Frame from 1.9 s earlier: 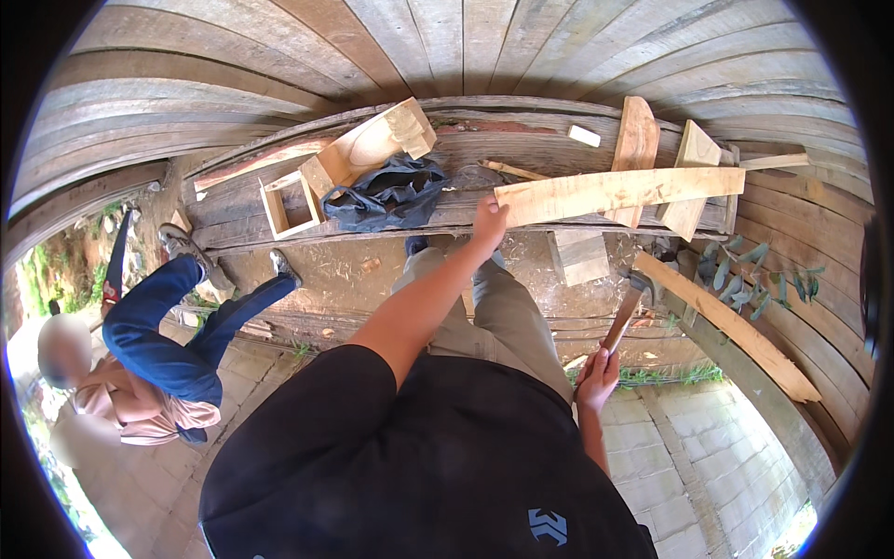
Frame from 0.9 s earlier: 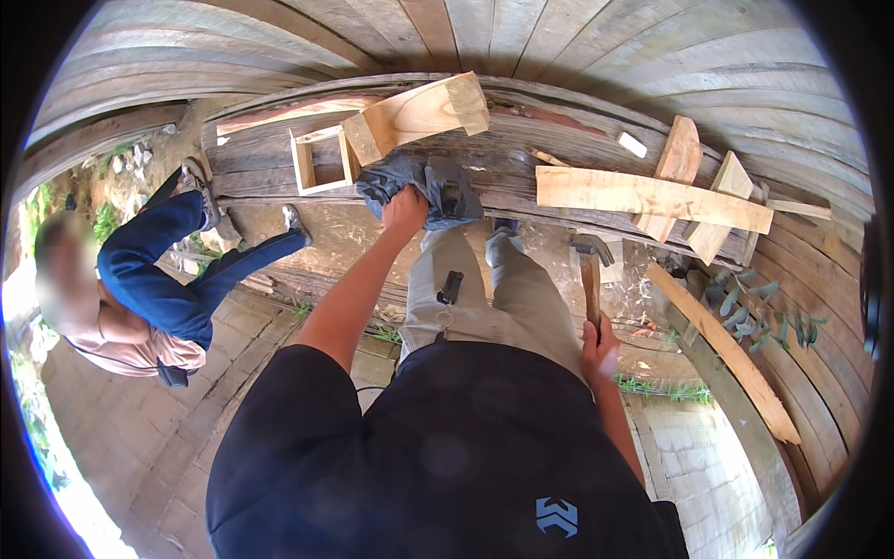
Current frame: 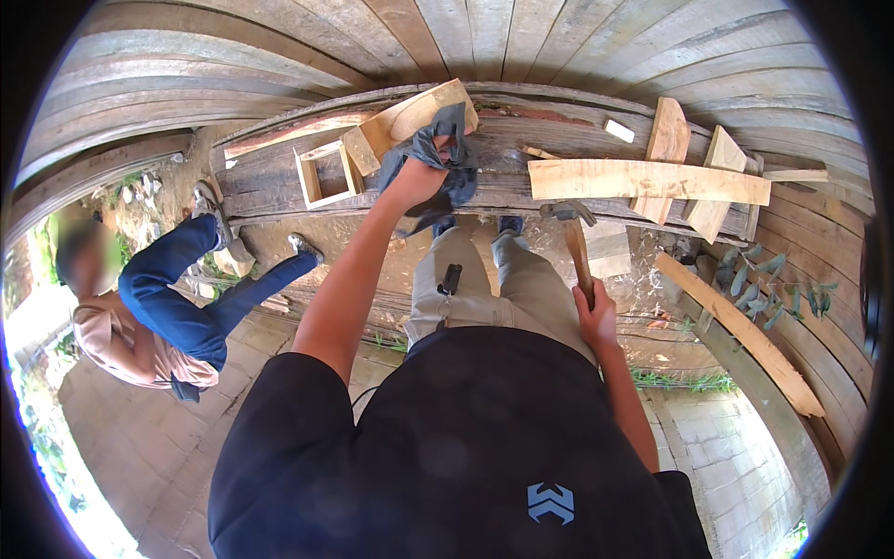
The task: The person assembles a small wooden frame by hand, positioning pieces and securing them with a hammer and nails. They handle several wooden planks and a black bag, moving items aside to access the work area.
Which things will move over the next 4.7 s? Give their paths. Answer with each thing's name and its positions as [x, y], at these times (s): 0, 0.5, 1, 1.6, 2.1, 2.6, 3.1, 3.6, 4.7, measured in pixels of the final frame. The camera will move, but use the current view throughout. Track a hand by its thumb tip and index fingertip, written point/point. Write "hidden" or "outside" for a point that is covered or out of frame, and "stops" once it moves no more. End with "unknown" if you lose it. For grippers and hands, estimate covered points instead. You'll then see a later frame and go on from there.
claw hammer with wooden handle: [577, 249] [583, 255] [588, 262] [583, 265] [589, 266] [593, 270] [595, 269] [609, 273] [569, 257]
black plastic bag: [433, 168] [444, 163] [447, 158] [447, 178] [442, 178] [442, 176] [444, 172] [445, 181] [434, 195]
left hand: [452, 165]/[460, 134] [443, 178]/[448, 176] [440, 134]/[441, 133] [434, 173]/[435, 171] [436, 164]/[437, 162] [439, 159]/[440, 158] [438, 159]/[440, 159] [435, 177]/[436, 176] [337, 254]/[343, 250]
right hand: [578, 289]/[583, 282] [581, 294]/[587, 287] [586, 300]/[594, 295] [584, 302]/[591, 295] [588, 302]/[596, 298] [590, 308]/[597, 302] [591, 308]/[599, 304] [604, 308]/[608, 308] [557, 285]/[563, 293]

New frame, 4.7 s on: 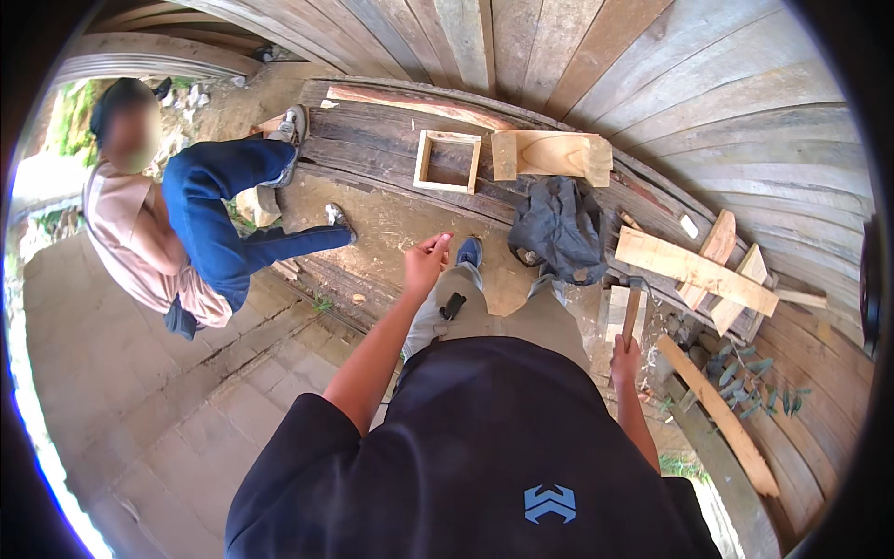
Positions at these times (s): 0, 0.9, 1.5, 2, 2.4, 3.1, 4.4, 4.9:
claw hammer with wooden handle: [631, 312] hidden hidden [543, 249] [534, 247] [588, 218] [489, 226] [501, 227]
black plastic bag: [560, 229] [560, 229] [560, 229] [543, 230] [574, 243] [589, 225] [583, 233] [583, 233]
left hand: [443, 239]/[446, 237] [359, 254]/[364, 255] [374, 260]/[376, 258] [427, 216]/[427, 214] [454, 186]/[456, 183] [455, 182]/[458, 177] [407, 164]/[392, 173] [427, 173]/[420, 173]
right hand: [616, 332]/[617, 340] [553, 154]/[577, 150] [610, 212]/[631, 208] [531, 287]/[545, 282] [530, 273]/[542, 270] [578, 245]/[590, 237] [486, 252]/[498, 247] [493, 256]/[505, 248]

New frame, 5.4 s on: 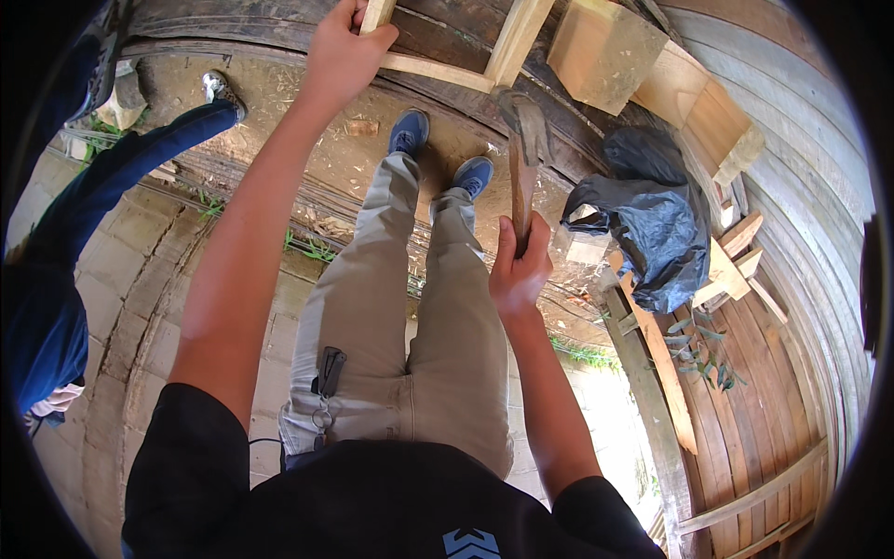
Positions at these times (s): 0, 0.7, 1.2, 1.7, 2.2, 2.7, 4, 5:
claw hammer with wooden handle: [522, 168] [540, 167] [533, 165] [696, 298] [695, 232] [693, 145] hidden [629, 328]
black plastic bag: [645, 218] [645, 218] [645, 218] [645, 218] [633, 188] [595, 217] outside outside
small square wooden frame: [450, 25] [453, 41] [451, 40] [443, 12] [367, 61] [268, 197] [308, 204] [585, 210]
left hand: [383, 27]/[372, 22] [382, 22]/[367, 21] [379, 20]/[363, 19] [385, 36]/[360, 31] [304, 97]/[290, 99] [255, 231]/[256, 234] [290, 243]/[293, 245] [528, 223]/[503, 215]
right hand: [506, 224]/[527, 214] [519, 223]/[540, 206] [514, 220]/[536, 202] [649, 277]/[645, 296] [644, 236]/[650, 251] [610, 236]/[634, 240] unknown

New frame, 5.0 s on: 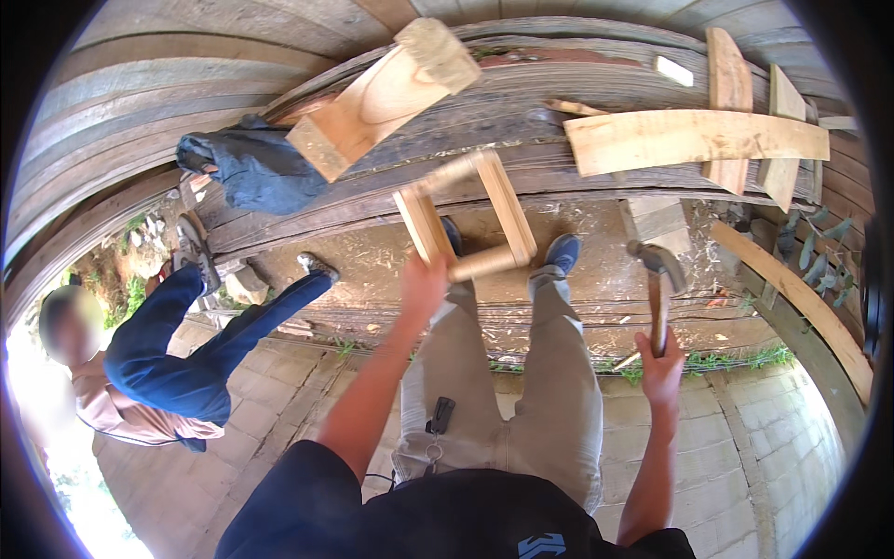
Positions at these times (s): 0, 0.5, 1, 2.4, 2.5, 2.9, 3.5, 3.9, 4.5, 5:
claw hammer with wooden handle: [658, 293] [616, 302] [595, 291] [591, 306] [595, 303] [610, 300] [580, 228] [583, 227] [588, 230] [588, 234]
small square wooden frame: [464, 217] [485, 159] [485, 159] [485, 159] [485, 159] [485, 159] [485, 159] [489, 163] stops
small metal nail: [382, 221] [382, 221] [391, 222] hidden hidden [423, 233] hidden hidden hidden hidden
left hand: [445, 257]/[440, 262] [401, 220]/[404, 233] [398, 222]/[406, 230] [241, 208]/[240, 202] [259, 235]/[264, 231] [414, 221]/[424, 218] [422, 128]/[433, 134] [469, 112]/[433, 115] [478, 115]/[435, 118] [478, 115]/[438, 119]
right hand: [640, 333]/[650, 344] [612, 340]/[623, 345] [582, 334]/[591, 337] [579, 343]/[590, 350] [582, 340]/[592, 349] [589, 337]/[595, 345] [583, 266]/[594, 258] [578, 260]/[589, 255] [577, 267]/[586, 266] [572, 268]/[581, 264]

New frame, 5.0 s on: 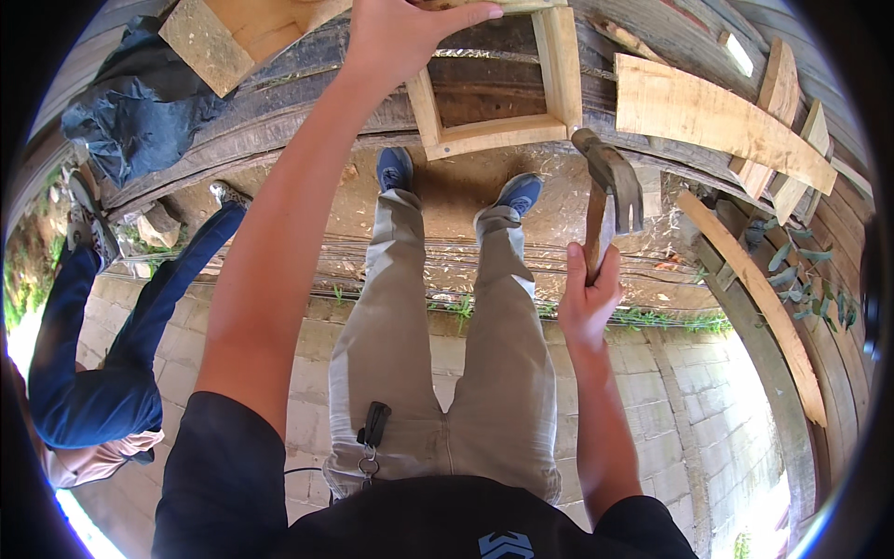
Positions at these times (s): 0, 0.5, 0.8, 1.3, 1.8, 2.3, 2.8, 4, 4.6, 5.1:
claw hammer with wooden handle: [601, 205] [593, 203] [602, 212] [629, 212] [607, 216] [608, 216] [602, 215] [607, 219] [591, 200] [622, 221]
left hand: [488, 7]/outside outside [361, 35]/[379, 31] [547, 143]/[558, 140] [558, 131]/[562, 122] [558, 130]/[569, 124] [553, 135]/[568, 126] [549, 137]/[543, 125] [435, 60]/[393, 61] [439, 66]/[408, 66]
right hand: [573, 247]/[584, 243] [566, 246]/[575, 244] [573, 252]/[584, 247] [593, 256]/[596, 258] [578, 261]/[583, 268] [580, 261]/[585, 267] [576, 264]/[588, 255] [578, 266]/[583, 268] [579, 250]/[577, 235] [583, 256]/[590, 251]

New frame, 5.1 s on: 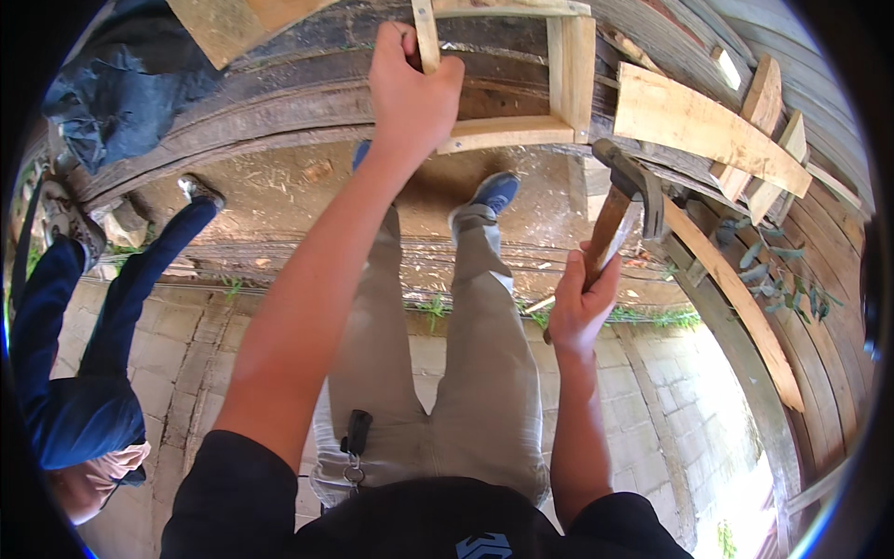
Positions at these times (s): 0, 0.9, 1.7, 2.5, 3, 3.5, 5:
claw hammer with wooden handle: [615, 221] [613, 215] [614, 215] [608, 213] [606, 214] [624, 218] [668, 110]
left hand: [448, 58]/[418, 55] [442, 57]/[421, 54] [445, 57]/[424, 54] [447, 57]/[424, 52] [449, 56]/[424, 53] [447, 62]/[425, 46] [520, 131]/[447, 40]
right hand: [577, 254]/[582, 249] [577, 239]/[583, 245] [575, 242]/[582, 241] [574, 236]/[581, 235] [571, 236]/[577, 238] [579, 226]/[588, 235] [594, 150]/[642, 135]

